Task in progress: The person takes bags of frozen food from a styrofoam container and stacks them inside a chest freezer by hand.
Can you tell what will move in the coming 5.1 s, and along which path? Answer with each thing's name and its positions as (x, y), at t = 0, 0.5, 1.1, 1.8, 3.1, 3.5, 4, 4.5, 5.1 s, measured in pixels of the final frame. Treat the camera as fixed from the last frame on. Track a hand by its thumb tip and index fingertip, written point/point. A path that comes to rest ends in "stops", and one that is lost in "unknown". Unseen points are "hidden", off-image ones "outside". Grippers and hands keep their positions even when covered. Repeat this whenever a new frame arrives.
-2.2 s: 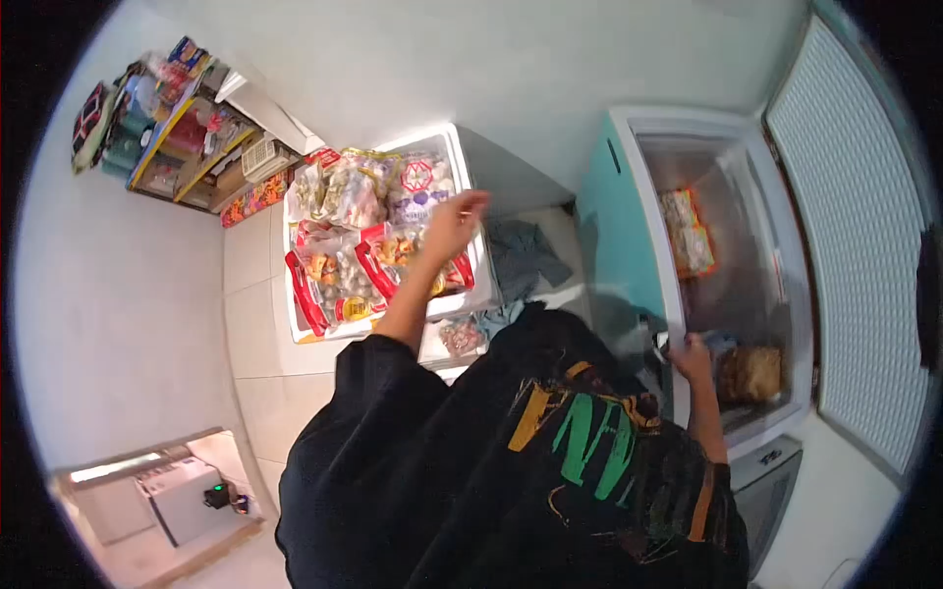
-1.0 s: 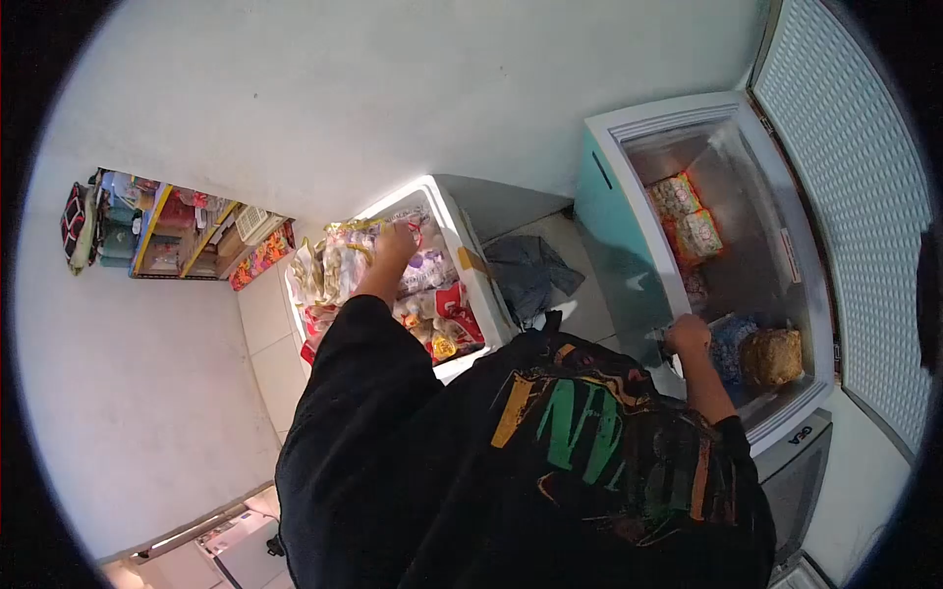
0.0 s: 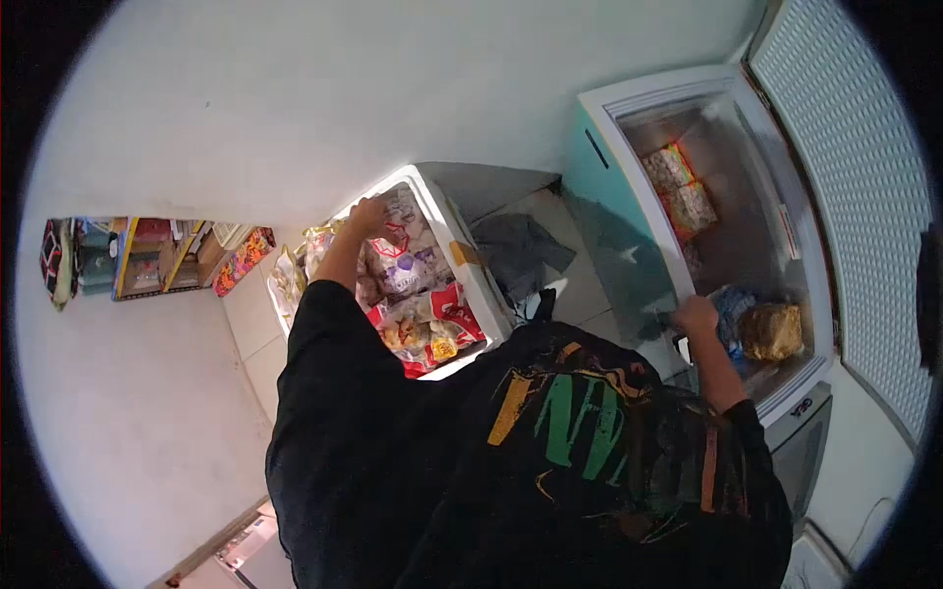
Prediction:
white meatball bag with red octagon logo: (398, 247) (392, 249) (397, 252) (683, 241) (768, 316) (776, 307) (765, 314) (763, 314) (784, 281)
left hand: (391, 245)/(382, 211) (393, 251)/(384, 225) (388, 256)/(390, 231) (664, 235)/(695, 222) (757, 329)/(759, 305) (766, 309)/(769, 296) (792, 294)/(793, 288) (790, 297)/(794, 284) (779, 272)/(775, 260)
right hand: (680, 316)/(690, 310) (681, 311)/(690, 307) (677, 311)/(691, 305) (707, 322)/(751, 279) (751, 348)/(754, 346) (801, 319)/(798, 317) (787, 318)/(789, 317) (795, 315)/(792, 313) (814, 295)/(808, 292)

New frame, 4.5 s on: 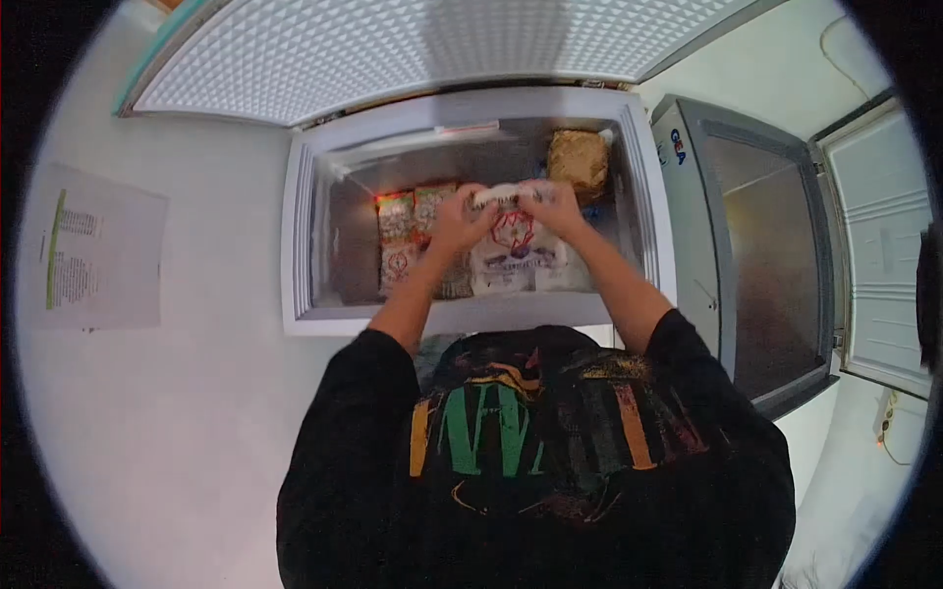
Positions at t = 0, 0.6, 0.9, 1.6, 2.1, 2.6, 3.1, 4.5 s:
white meatball bag with red octagon logo: (511, 237) (488, 188) (479, 218) (505, 237) (496, 222) stops
left hand: (495, 205)/(484, 191) (462, 214)/(458, 202) (456, 229)/(454, 227) (495, 248)/(496, 250) (494, 226)/(494, 230) (500, 219)/(499, 217) (508, 281)/(508, 279) (338, 520)/(316, 522)
right hand: (521, 198)/(522, 194) (514, 149)/(511, 152) (500, 242)/(508, 229) (510, 242)/(515, 244) (515, 239)/(518, 240) (523, 255)/(522, 253) (523, 252)/(527, 254) (521, 320)/(519, 294)

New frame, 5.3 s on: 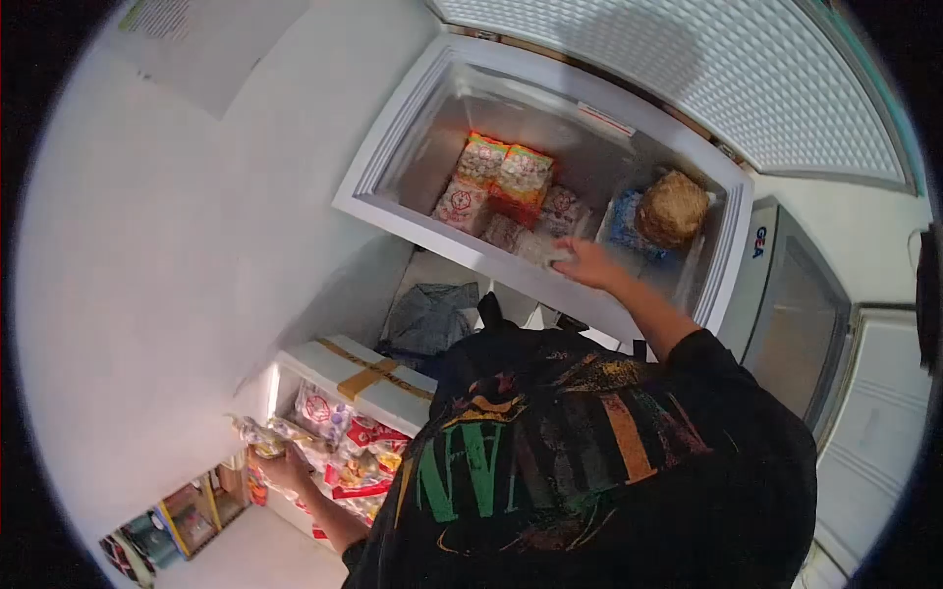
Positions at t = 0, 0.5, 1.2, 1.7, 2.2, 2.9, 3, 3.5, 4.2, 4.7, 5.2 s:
clear meatball bag with yellow trim: (273, 437) (575, 224) (651, 256) (686, 248) (603, 172) (615, 183) (607, 181) (621, 168) (627, 181) (630, 201) (601, 210)
left hand: (281, 442)/(252, 444) (523, 255)/(578, 216) (642, 216)/(619, 215) (635, 220)/(631, 204) (602, 189)/(586, 160) (619, 176)/(619, 145) (620, 168)/(612, 146) (634, 127)/(620, 124) (603, 201)/(624, 162) (608, 223)/(619, 183) (587, 226)/(593, 181)
right hand: (553, 264)/(560, 246) (587, 218)/(571, 209) (653, 272)/(662, 252) (689, 271)/(694, 255) (634, 268)/(665, 240) (628, 191)/(636, 161) (619, 186)/(631, 163) (641, 150)/(646, 144) (618, 173)/(629, 152) (625, 223)/(674, 176) (604, 239)/(620, 210)

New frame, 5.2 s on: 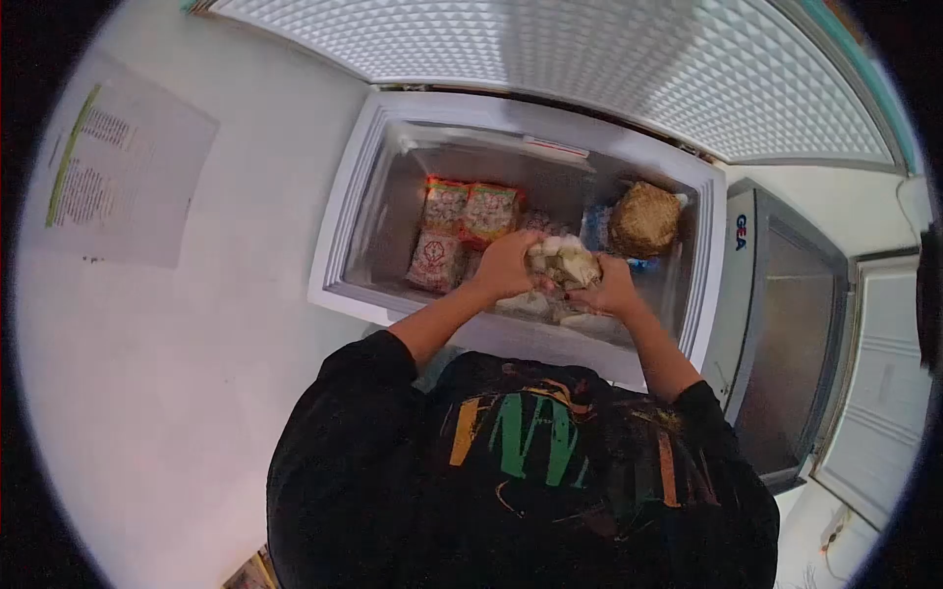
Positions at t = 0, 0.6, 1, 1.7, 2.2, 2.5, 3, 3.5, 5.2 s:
clear meatball bag with yellow trim: (561, 268) (571, 237) (584, 249) (573, 244) (591, 251) (583, 262) (473, 277) (477, 281) (503, 232)
left hand: (550, 289)/(547, 240) (568, 247)/(531, 195) (576, 271)/(578, 231) (585, 254)/(573, 221) (589, 254)/(576, 229) (574, 267)/(568, 265) (476, 271)/(476, 276) (470, 280)/(461, 276) (525, 195)/(543, 190)
right hand: (570, 296)/(582, 258) (587, 266)/(601, 240) (600, 275)/(606, 240) (597, 261)/(611, 223) (603, 259)/(619, 232) (593, 252)/(602, 254) (595, 299)/(596, 295) (591, 300)/(590, 295) (638, 261)/(611, 258)

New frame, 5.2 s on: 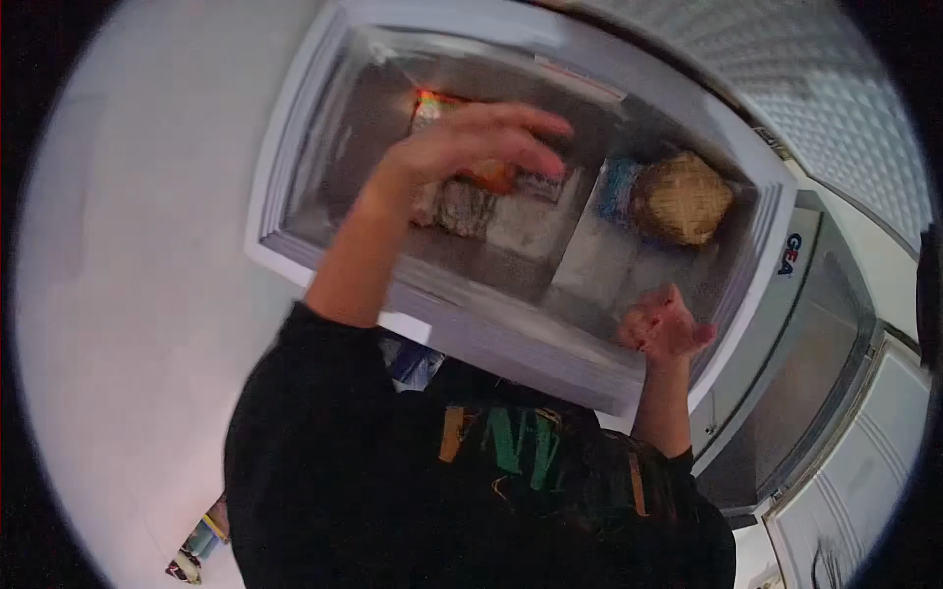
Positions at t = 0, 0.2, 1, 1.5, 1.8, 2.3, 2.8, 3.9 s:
white meatball bag with red octagon logo: hidden hidden (289, 445) (289, 445) (293, 441) (266, 469) (252, 508) (229, 404)
left hand: (507, 153)/(541, 147) (541, 228)/(541, 185) (304, 442)/(300, 435) (296, 423)/(269, 410) (295, 426)/(270, 406) (280, 459)/(259, 436) (262, 500)/(244, 493) (245, 399)/(249, 381)
right hand: (664, 297)/(626, 275) (656, 330)/(619, 305) (507, 334)/(499, 309) (393, 335)/(393, 300) (395, 334)/(395, 299) (271, 400)/(260, 374) (276, 491)/(250, 483) (249, 399)/(250, 382)

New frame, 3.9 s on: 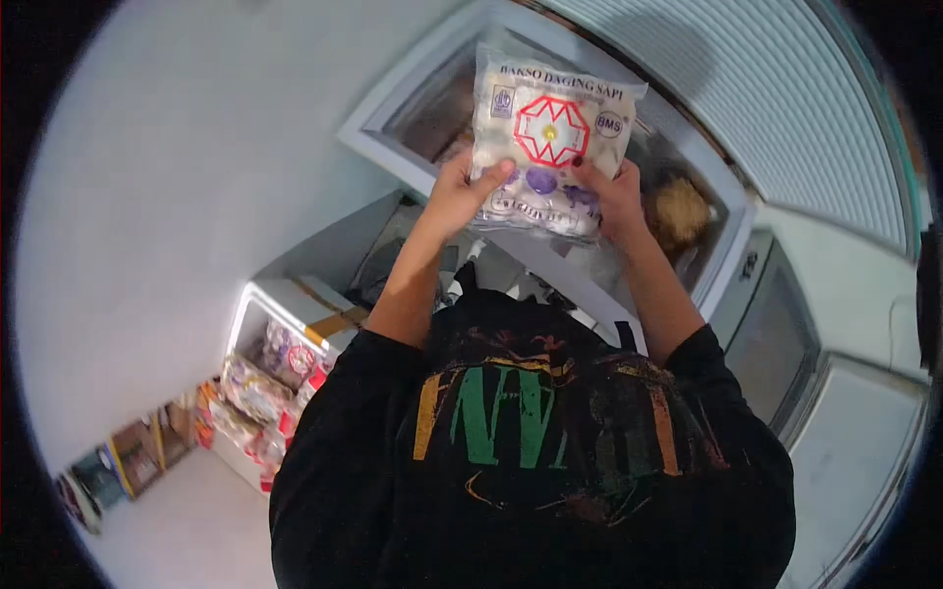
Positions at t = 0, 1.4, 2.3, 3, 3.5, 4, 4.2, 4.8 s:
white meatball bag with red octagon logo: (551, 144) (590, 141) (590, 156) (528, 207) (519, 189) stops
left hand: (509, 166)/(512, 157) (593, 118)/(586, 107) (546, 148)/(544, 158) (526, 195)/(524, 202) (526, 184)/(518, 185) (507, 203)/(508, 197) (519, 195)/(531, 187) (491, 194)/(494, 181)
right hand: (574, 166)/(574, 155) (615, 143)/(626, 135) (602, 179)/(595, 180) (555, 225)/(547, 236) (591, 215)/(592, 216) (602, 214)/(605, 216) (599, 220)/(605, 222) (552, 222)/(557, 224)

